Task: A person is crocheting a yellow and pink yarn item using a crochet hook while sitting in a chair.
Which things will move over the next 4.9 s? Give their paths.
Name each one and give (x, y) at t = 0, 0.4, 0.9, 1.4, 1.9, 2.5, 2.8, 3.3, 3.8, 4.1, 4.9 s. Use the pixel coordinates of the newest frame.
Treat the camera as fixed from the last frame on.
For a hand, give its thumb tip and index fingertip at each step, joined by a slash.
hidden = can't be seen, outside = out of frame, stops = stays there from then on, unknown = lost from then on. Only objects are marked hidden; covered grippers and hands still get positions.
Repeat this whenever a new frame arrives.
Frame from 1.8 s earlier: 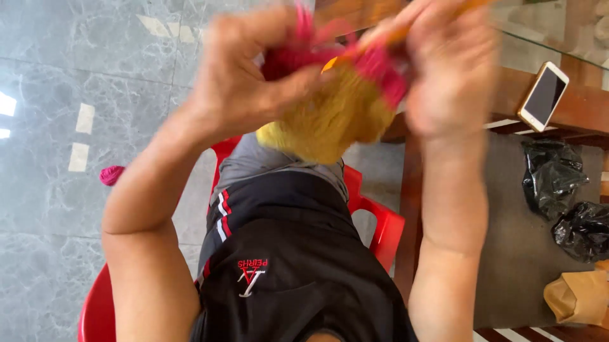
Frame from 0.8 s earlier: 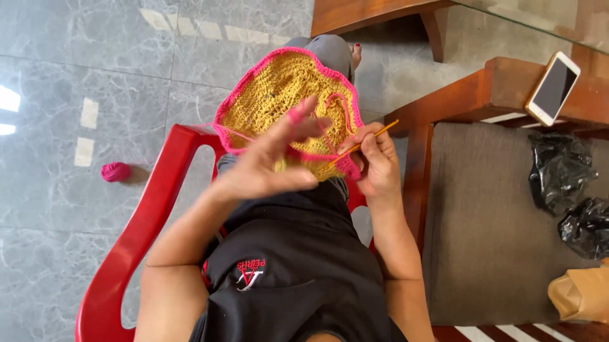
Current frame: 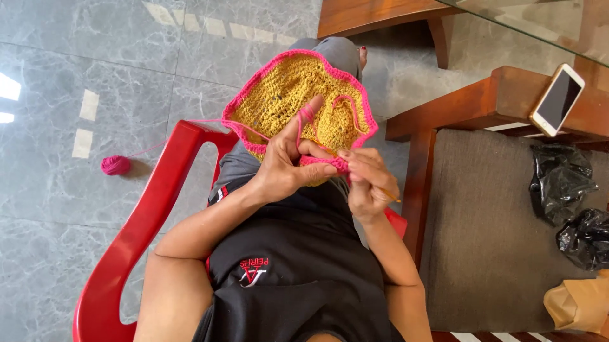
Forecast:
yellow crocheted hat with pink edging: (300, 112) (298, 112) (298, 113) (297, 115) (300, 113) (296, 117) (295, 121) (296, 123) (294, 122) (289, 125) (300, 116)
orange metal crochet hook: (371, 182) (385, 178) (378, 158) (380, 157) (356, 187) (381, 183) (376, 186) (377, 185) (361, 166) (336, 187) (321, 38)
left hand: (336, 173)/(315, 99) (329, 165)/(326, 114) (326, 158)/(330, 118) (303, 187)/(310, 92) (344, 172)/(300, 92) (323, 171)/(320, 98) (324, 174)/(327, 106) (316, 166)/(328, 117) (337, 171)/(341, 141) (315, 189)/(299, 192) (276, 66)/(262, 88)
right hand: (351, 172)/(346, 166) (391, 181)/(381, 172) (389, 154)/(375, 154) (388, 154)/(377, 152) (344, 173)/(341, 172) (386, 185)/(374, 179) (381, 189)/(373, 180) (387, 192)/(376, 182) (361, 162)/(355, 159) (326, 213)/(325, 174) (373, 180)/(343, 157)

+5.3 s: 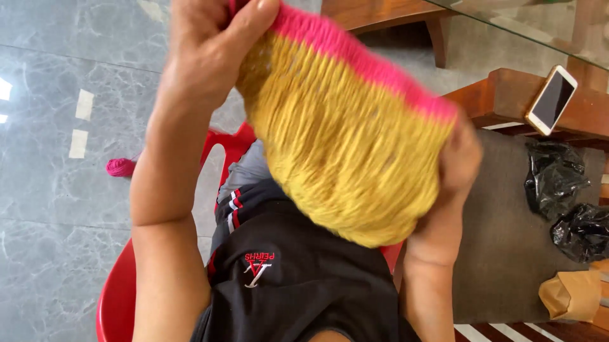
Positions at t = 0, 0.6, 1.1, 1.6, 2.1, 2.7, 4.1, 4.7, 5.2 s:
yellow crocheted hat with pink edging: (344, 128) (323, 117) (354, 107) (335, 111) (401, 31) (320, 127) (322, 155) stops
orange metal crochet hook: (315, 32) (302, 22) (317, 1) (349, 2) (361, 75) (376, 161) (387, 171) (388, 197) (378, 206)
left hand: outside/(250, 21) (290, 47)/(287, 59) (303, 20)/(298, 31) (325, 27)/(318, 40) unknown
right hand: (437, 121)/(445, 108) (373, 64)/(363, 74) (407, 134)/(412, 99) (400, 55)/(371, 63) outside/(545, 25) (385, 181)/(382, 141) (385, 169)/(381, 166) (363, 184)/(363, 179) (359, 193)/(360, 189)

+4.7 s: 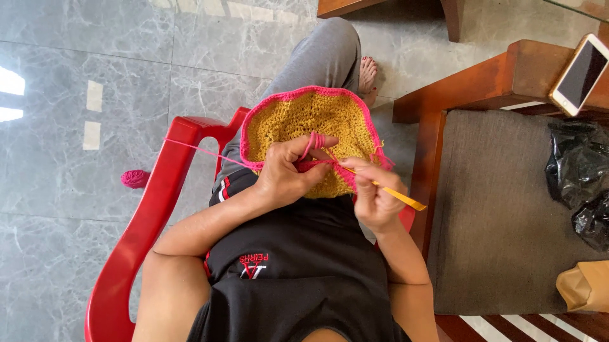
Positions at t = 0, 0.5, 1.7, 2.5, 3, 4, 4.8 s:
yellow crocheted hat with pink edging: (312, 138) (309, 139) (310, 139) (309, 144) (309, 145) (310, 150) (312, 150)
orange metal crochet hook: (381, 186) (371, 196) (349, 178) (386, 166) (375, 162) (373, 170) (375, 182)
left hand: (330, 166)/(335, 141) (333, 168)/(335, 135) (340, 169)/(318, 101) (329, 168)/(332, 116) (311, 143)/(317, 112) (341, 181)/(290, 72) (334, 180)/(309, 88)
right hand: (353, 172)/(353, 167) (349, 182)/(351, 177) (343, 175)/(334, 165) (402, 166)/(388, 163) (393, 159)/(378, 159) (388, 173)/(380, 169) (386, 191)/(372, 180)

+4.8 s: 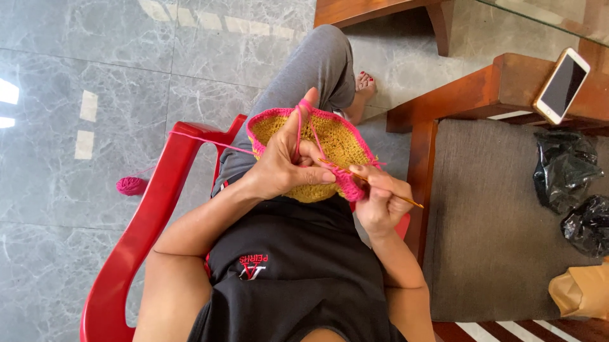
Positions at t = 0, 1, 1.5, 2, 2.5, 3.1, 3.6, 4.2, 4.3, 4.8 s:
yellow crocheted hat with pink edging: (312, 154) (312, 155) (314, 153) (314, 154) (313, 155) (309, 152) (314, 162) (317, 172) (315, 172) (317, 164)
orange metal crochet hook: (373, 184) (370, 177) (352, 183) (370, 195) (384, 200) (374, 190) (380, 169) (381, 163) (386, 166) (391, 188)
left hand: (334, 182)/(310, 94) (334, 182)/(320, 98) (344, 176)/(320, 100) (324, 166)/(319, 105) (325, 183)/(338, 125) (342, 179)/(338, 119) (338, 194)/(346, 140) (332, 178)/(340, 149) stops
right hand: (384, 192)/(370, 183) (390, 183)/(374, 178) (345, 189)/(345, 181) (374, 207)/(369, 191) (398, 208)/(385, 194) (372, 182)/(365, 181) (397, 167)/(382, 164) (405, 156)/(391, 157) (408, 160)/(395, 161) (399, 178)/(385, 184)

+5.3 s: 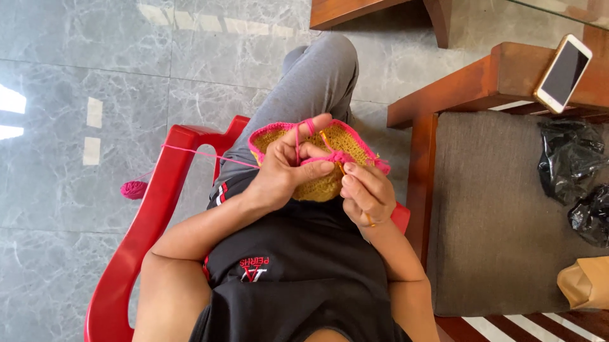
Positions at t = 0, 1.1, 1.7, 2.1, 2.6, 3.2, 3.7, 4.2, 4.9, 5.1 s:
orange metal crochet hook: (347, 179) (380, 178) (353, 179) (364, 187) (356, 177) (374, 167) (377, 167) (374, 185) (379, 194) (387, 194)
left hand: (332, 166)/(327, 120) (313, 142)/(306, 144) (345, 176)/(332, 116) (343, 185)/(334, 113) (339, 175)/(336, 119) (334, 171)/(338, 135) (309, 142)/(296, 144) (349, 173)/(312, 95) (332, 181)/(334, 115) (325, 178)/(338, 127)
right hand: (343, 187)/(343, 181) (403, 175)/(386, 175) (350, 182)/(350, 178) (361, 189)/(356, 178) (357, 182)/(352, 173) (394, 167)/(378, 166) (394, 159)/(381, 163) (378, 181)/(365, 179) (387, 202)/(381, 189) (402, 204)/(390, 192)

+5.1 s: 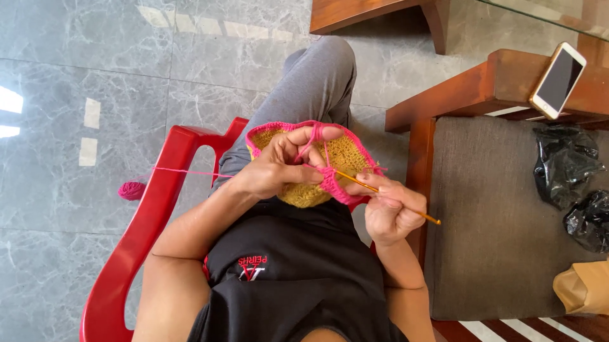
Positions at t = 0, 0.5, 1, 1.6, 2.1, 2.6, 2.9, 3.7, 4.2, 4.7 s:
yellow crocheted hat with pink edging: (312, 163) (311, 164) (312, 164) (309, 163) (323, 172) (313, 168) (314, 165) (316, 166) (316, 165) (311, 164)
orange metal crochet hook: (386, 196) (382, 195) (382, 190) (367, 174) (384, 173) (384, 176) (366, 179) (380, 201) (375, 208) (360, 184)
left hand: (324, 180)/(338, 129) (318, 187)/(340, 147) (314, 184)/(339, 148) (340, 178)/(341, 127) (301, 141)/(286, 150) (341, 183)/(301, 91) (338, 190)/(323, 103) (329, 172)/(326, 113) (329, 182)/(329, 121) (340, 187)/(345, 142)
right hand: (401, 205)/(389, 194) (396, 200)/(383, 192) (395, 196)/(382, 188) (379, 175)/(368, 175) (400, 162)/(387, 167) (386, 177)/(380, 177) (371, 187)/(363, 184) (369, 196)/(365, 192) (369, 218)/(366, 200) (363, 192)/(355, 181)

